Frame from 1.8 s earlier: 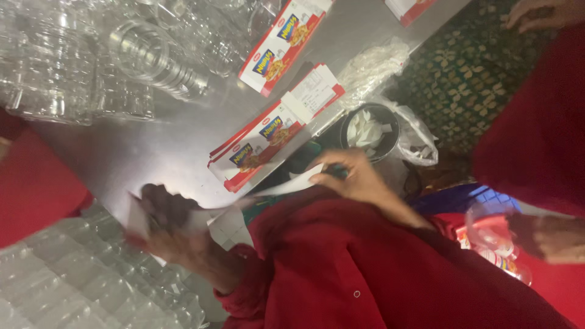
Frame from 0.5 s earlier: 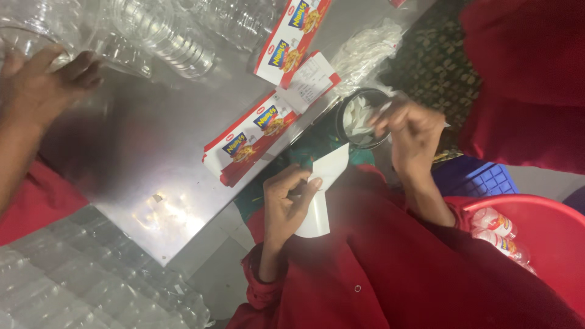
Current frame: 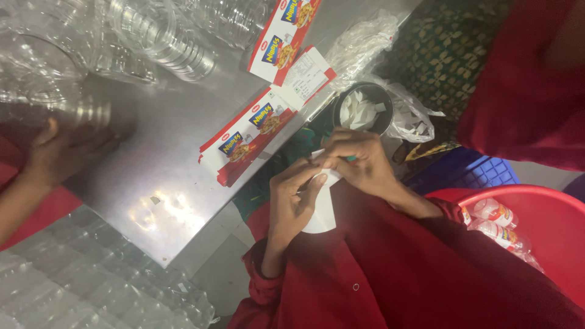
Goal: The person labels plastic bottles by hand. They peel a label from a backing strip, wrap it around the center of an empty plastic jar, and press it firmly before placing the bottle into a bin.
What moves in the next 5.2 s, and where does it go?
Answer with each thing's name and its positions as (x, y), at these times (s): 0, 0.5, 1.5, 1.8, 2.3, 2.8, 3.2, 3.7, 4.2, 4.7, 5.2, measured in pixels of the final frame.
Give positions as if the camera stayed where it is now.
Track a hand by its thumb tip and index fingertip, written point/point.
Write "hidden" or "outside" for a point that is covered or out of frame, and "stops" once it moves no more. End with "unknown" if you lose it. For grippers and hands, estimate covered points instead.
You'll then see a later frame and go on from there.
red and white Nibbles label: (320, 196) (322, 191) (425, 96) (359, 155) (334, 212) (311, 212) (245, 136) (297, 141) (186, 115) (158, 134) (158, 134)
clear plastic jar: hidden hidden (175, 80) (320, 217) (315, 216) (309, 214) (262, 123) (298, 141) (164, 128) (132, 133) (132, 133)
red and white Nibbles label: hidden hidden hidden hidden hidden hidden hidden hidden (312, 140) (288, 156) (260, 167)
left hand: (324, 175)/(326, 168) (327, 185)/(320, 172) (186, 101)/(183, 101) (285, 198)/(284, 204) (292, 252)/(288, 211) (286, 237)/(280, 207) (228, 189)/(226, 150) (269, 186)/(258, 152) (181, 145)/(156, 137) (252, 200)/(275, 187) (269, 182)/(268, 173)
right hand: (328, 159)/(325, 160) (376, 119)/(361, 110) (421, 94)/(417, 93) (371, 145)/(368, 127) (332, 201)/(318, 192) (336, 204)/(302, 186) (304, 175)/(306, 140) (303, 172)/(304, 159) (307, 130)/(309, 117) (295, 161)/(292, 148) (302, 170)/(295, 141)

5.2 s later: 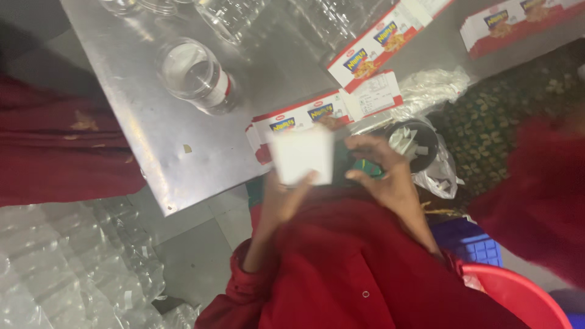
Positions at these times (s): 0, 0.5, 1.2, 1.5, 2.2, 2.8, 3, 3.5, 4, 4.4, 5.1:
red and white Nibbles label: (303, 156) (346, 179) (345, 184) (348, 180) (351, 179) (298, 152) (260, 170) (330, 195) (326, 206) (346, 195) (372, 244)
left hand: (307, 173)/(306, 166) (340, 178)/(333, 175) (344, 178)/(345, 176) (345, 183)/(338, 186) (333, 184)/(327, 181) (273, 154)/(272, 152) (201, 157)/(202, 151) (333, 187)/(330, 180) (336, 183)/(341, 174) (347, 190)/(348, 182) (412, 194)/(438, 182)
right hand: (346, 174)/(352, 146) (355, 165)/(357, 156) (352, 175)/(354, 171) (424, 135)/(413, 146) (402, 149)/(396, 148) (323, 203)/(326, 159) (319, 190)/(320, 179) (344, 170)/(357, 158) (334, 175)/(342, 161) (426, 142)/(415, 153) (376, 171)/(375, 161)

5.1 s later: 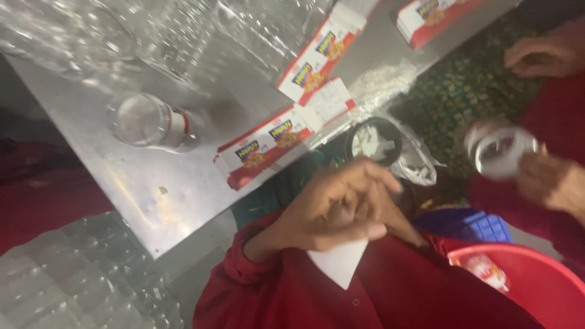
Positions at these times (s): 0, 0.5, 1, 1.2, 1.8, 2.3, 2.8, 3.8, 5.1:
red and white Nibbles label: (338, 251) (431, 126) (410, 131) (384, 144) (333, 232) (318, 239) (288, 187) (295, 167) (192, 178)
clear plastic jar: hidden (281, 8) (272, 143) (314, 240) (305, 239) (307, 243) (302, 188) (296, 166) (171, 179)
left hand: (353, 198)/(375, 182) (271, 66)/(295, 33) (279, 169)/(244, 126) (301, 219)/(298, 188) (288, 251)/(287, 228) (288, 258)/(286, 233) (251, 213)/(256, 176) (279, 202)/(270, 173) (264, 205)/(264, 195)
right hand: (335, 178)/(334, 169) (430, 126)/(417, 130) (414, 128)/(407, 123) (392, 136)/(392, 135) (346, 220)/(337, 208) (328, 222)/(324, 215) (325, 205)/(325, 178) (314, 184)/(315, 175) (305, 218)/(300, 212)

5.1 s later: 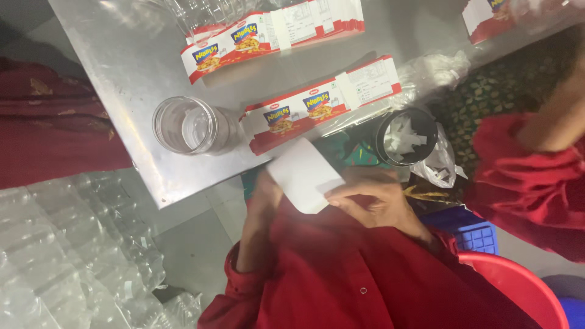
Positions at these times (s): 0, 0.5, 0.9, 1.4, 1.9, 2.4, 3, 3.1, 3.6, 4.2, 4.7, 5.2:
red and white Nibbles label: (305, 175) (345, 169) (340, 170) (346, 187) (327, 168) (356, 169) (339, 169) (320, 155) (337, 203) (339, 205) (343, 186) (334, 226)
small white backing strip: hidden hidden hidden hidden hidden (395, 127) (479, 107) (394, 141) (394, 141) (394, 141) hidden hidden
small white backing strip: hidden hidden hidden hidden hidden hidden hidden hidden hidden (356, 169) (471, 113) hidden
left hand: (288, 174)/(289, 163) (344, 191)/(345, 176) (332, 174)/(327, 168) (340, 186)/(335, 186) (313, 177)/(304, 177) (343, 176)/(334, 177) (322, 176)/(312, 177) (295, 167)/(289, 162) (304, 189)/(300, 182) (347, 175)/(346, 172) (347, 180)/(342, 180) (398, 190)/(403, 182)
right hand: (333, 196)/(330, 189) (355, 163)/(366, 138) (347, 172)/(353, 153) (402, 147)/(399, 156) (435, 148)/(424, 143) (369, 149)/(403, 117) (423, 149)/(423, 135) (366, 187)/(367, 160) (377, 176)/(380, 172) (351, 172)/(360, 155) (463, 124)/(447, 133) (382, 169)/(392, 136)

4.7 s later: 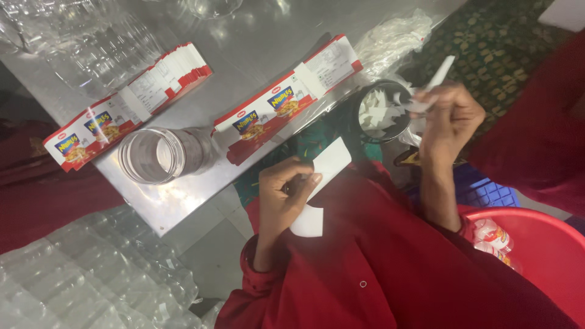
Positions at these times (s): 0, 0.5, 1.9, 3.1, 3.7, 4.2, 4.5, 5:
red and white Nibbles label: (318, 183) (313, 226) (457, 91) (340, 204) (276, 126) (312, 135) (319, 140) (207, 225)
clear plastic jar: hidden hidden (331, 176) (329, 207) (291, 117) (315, 134) (311, 142) (200, 226)
left hand: (321, 176)/(316, 176) (364, 178)/(370, 169) (325, 206)/(291, 128) (307, 222)/(313, 183) (265, 166)/(254, 131) (290, 164)/(284, 135) (314, 167)/(299, 142) (167, 229)/(172, 232)
right hand: (430, 93)/(416, 106) (354, 157)/(356, 122) (462, 91)/(455, 92) (348, 185)/(342, 177) (335, 158)/(343, 139) (334, 156)/(335, 149) (340, 141)/(342, 122) (317, 149)/(318, 125)

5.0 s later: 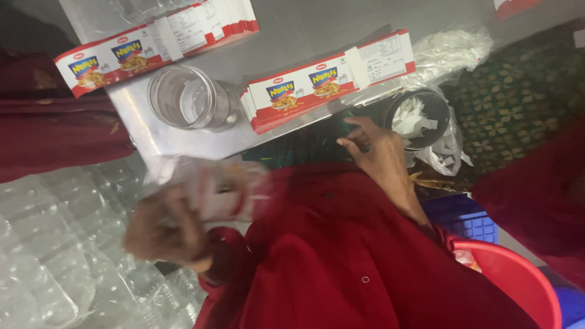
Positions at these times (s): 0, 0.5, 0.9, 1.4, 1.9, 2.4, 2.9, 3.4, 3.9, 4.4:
red and white Nibbles label: (224, 190) (187, 120) (186, 111) (193, 108) stops
clear plastic jar: (215, 190) (166, 123) (161, 111) (165, 107) stops
red and white Nibbles label: (324, 84) (324, 84) (338, 83) (340, 84) (338, 89) (352, 67) (305, 146) (333, 152) (348, 162) (278, 180)
left hand: (177, 185)/(181, 189) (172, 112)/(167, 116) (183, 95)/(170, 96) (291, 140)/(252, 125) (296, 128)/(259, 89) (317, 121)/(271, 79) (298, 154)/(298, 147) (331, 156)/(326, 153) (338, 169)/(333, 170) (185, 167)/(193, 156)
right hand: (341, 141)/(349, 117) (312, 108)/(310, 58) (321, 105)/(315, 88) (330, 101)/(324, 96) (332, 104)/(333, 96) (353, 76)/(352, 71) (321, 147)/(324, 127) (343, 147)/(345, 134) (413, 119)/(412, 128) (343, 159)/(347, 147)

